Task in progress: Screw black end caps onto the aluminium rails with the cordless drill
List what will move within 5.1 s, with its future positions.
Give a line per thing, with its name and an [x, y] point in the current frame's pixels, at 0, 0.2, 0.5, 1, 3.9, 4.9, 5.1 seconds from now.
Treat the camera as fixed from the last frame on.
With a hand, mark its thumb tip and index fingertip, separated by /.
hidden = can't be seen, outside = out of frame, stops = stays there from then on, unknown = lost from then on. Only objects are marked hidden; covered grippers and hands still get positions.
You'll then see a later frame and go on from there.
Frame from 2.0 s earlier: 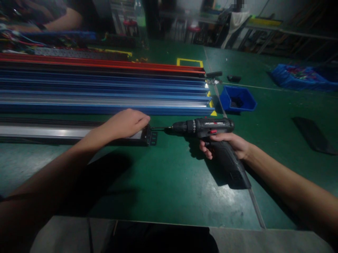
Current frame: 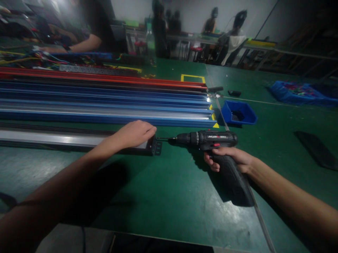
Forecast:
left hand: [156, 130]/[150, 137] [156, 130]/[151, 137] [156, 130]/[150, 137] [156, 131]/[150, 137] outside [199, 103]/[200, 111] [169, 125]/[173, 127]

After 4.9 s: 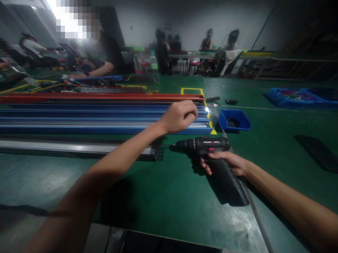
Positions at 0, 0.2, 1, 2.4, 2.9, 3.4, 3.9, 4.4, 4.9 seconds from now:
left hand: [192, 114]/[194, 120] [169, 133]/[172, 135] [150, 137]/[146, 140] stops

